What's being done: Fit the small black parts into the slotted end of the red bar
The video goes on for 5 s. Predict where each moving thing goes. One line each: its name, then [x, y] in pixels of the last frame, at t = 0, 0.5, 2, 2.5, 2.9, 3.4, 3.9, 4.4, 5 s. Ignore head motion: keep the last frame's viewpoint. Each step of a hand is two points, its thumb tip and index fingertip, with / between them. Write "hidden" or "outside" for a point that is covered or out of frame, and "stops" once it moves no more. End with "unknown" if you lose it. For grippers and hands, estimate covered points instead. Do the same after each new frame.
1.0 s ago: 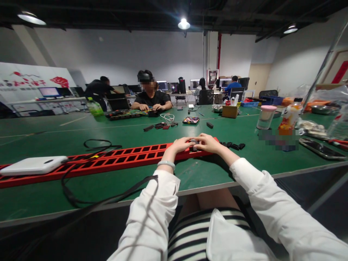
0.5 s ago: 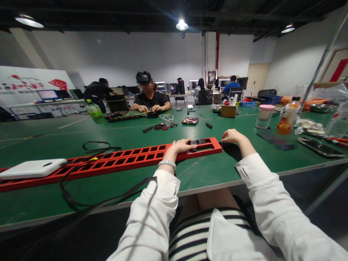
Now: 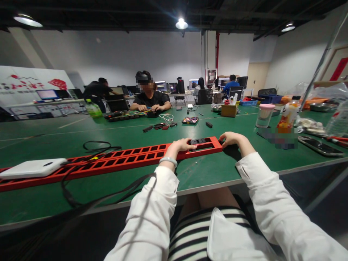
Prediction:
small black plastic part: [222, 141] [217, 130] [196, 146] [196, 146] [194, 147] [193, 148] [193, 148] [193, 148] hidden
right hand: [224, 148]/[219, 143] [215, 137]/[216, 130] [198, 152]/[194, 145] [198, 151]/[194, 146] [198, 151]/[194, 147] [197, 151]/[194, 147] [197, 151]/[194, 148] [197, 151]/[194, 148] [224, 136]/[220, 136]

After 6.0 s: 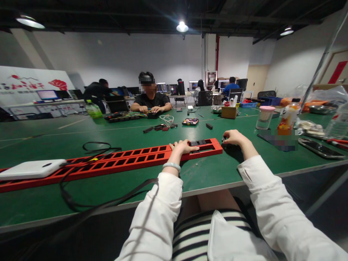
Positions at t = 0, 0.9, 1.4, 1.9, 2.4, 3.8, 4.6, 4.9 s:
small black plastic part: [224, 139] [203, 146] [200, 147] [199, 148] stops
right hand: [224, 143]/[223, 139] [202, 152]/[200, 145] [200, 153]/[198, 146] [200, 153]/[197, 146] [199, 152]/[196, 146] [201, 153]/[198, 147] stops

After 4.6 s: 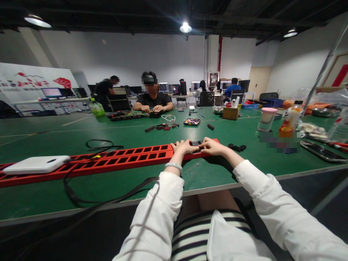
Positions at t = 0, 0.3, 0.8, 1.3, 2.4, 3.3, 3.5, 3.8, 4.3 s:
small black plastic part: hidden hidden hidden [230, 146] [218, 140] [213, 140] [208, 145] [206, 146] [205, 146]
left hand: [200, 148]/[191, 143] [199, 148]/[191, 143] [196, 144]/[193, 143] [196, 144]/[192, 142] [202, 148]/[204, 144] [195, 146]/[198, 140] [194, 146]/[199, 141] [195, 147]/[201, 144] [197, 147]/[200, 144]
right hand: [201, 152]/[198, 148] [200, 153]/[197, 149] [227, 140]/[227, 138] [235, 148]/[232, 143] [217, 143]/[217, 137] [212, 142]/[212, 135] [209, 146]/[207, 137] [207, 149]/[204, 141] [206, 150]/[203, 143]

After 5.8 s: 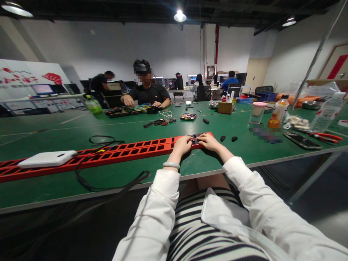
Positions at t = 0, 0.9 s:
right hand: [199, 142]/[196, 139] [216, 134]/[215, 129]

